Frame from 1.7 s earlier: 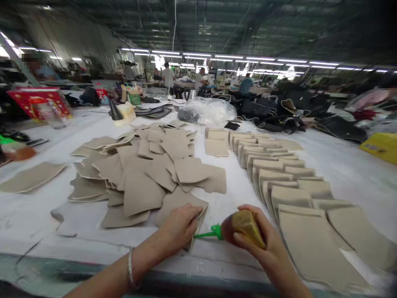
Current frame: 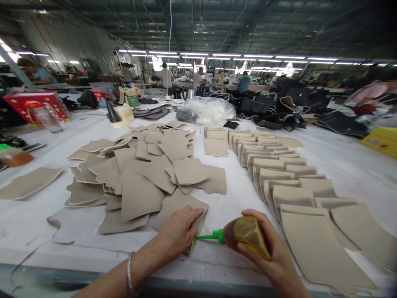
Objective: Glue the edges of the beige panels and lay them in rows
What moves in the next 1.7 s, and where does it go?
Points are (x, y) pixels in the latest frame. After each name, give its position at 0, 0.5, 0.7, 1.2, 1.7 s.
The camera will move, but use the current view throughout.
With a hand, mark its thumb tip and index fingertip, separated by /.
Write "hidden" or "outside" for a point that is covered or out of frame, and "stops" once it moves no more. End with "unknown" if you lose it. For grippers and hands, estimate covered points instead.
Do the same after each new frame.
amber glue bottle with green nozzle: (243, 237) (249, 225) (247, 226) (249, 221) (248, 221)
right hand: (240, 236)/(245, 213) (243, 229)/(250, 210) (243, 229)/(249, 209) (244, 224)/(252, 205) (242, 224)/(252, 206)

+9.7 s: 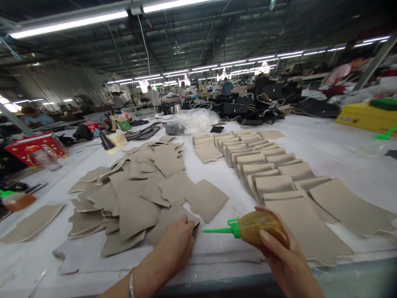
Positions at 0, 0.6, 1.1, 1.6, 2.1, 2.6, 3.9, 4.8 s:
amber glue bottle with green nozzle: (258, 229) (232, 222) (230, 224) (233, 224) (234, 228) (235, 226) (229, 257) (233, 239)
left hand: (187, 235)/(196, 231) (194, 224)/(202, 228) (194, 228)/(202, 226) (195, 227)/(203, 225) (195, 228)/(202, 225) (195, 226)/(204, 224) (193, 226)/(203, 216) (195, 225)/(204, 219)
right hand: (259, 227)/(260, 210) (224, 225)/(233, 202) (222, 228)/(230, 205) (226, 225)/(235, 207) (226, 228)/(236, 209) (229, 226)/(239, 211) (228, 253)/(235, 230) (230, 238)/(237, 219)

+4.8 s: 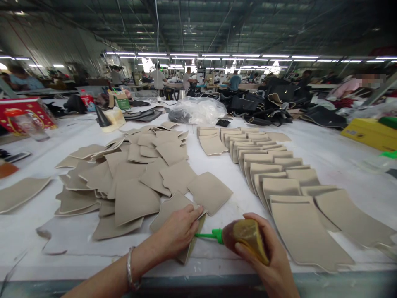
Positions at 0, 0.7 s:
right hand: (240, 238)/(247, 219) (245, 232)/(251, 214)

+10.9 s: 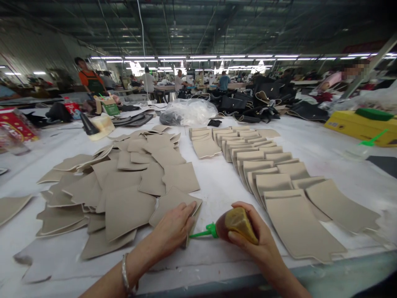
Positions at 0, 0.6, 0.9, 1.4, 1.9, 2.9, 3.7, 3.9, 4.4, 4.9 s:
amber glue bottle with green nozzle: (234, 226) (235, 227) (233, 229) (231, 229) (233, 220) (238, 205) (252, 208) (256, 208) (241, 214) (249, 211)
right hand: (231, 231)/(235, 209) (233, 229)/(238, 206) (230, 233)/(234, 207) (229, 234)/(233, 210) (229, 224)/(234, 203) (233, 209)/(241, 192) (256, 205)/(248, 199) (262, 202)/(252, 198) (239, 213)/(245, 199) (252, 208)/(244, 200)

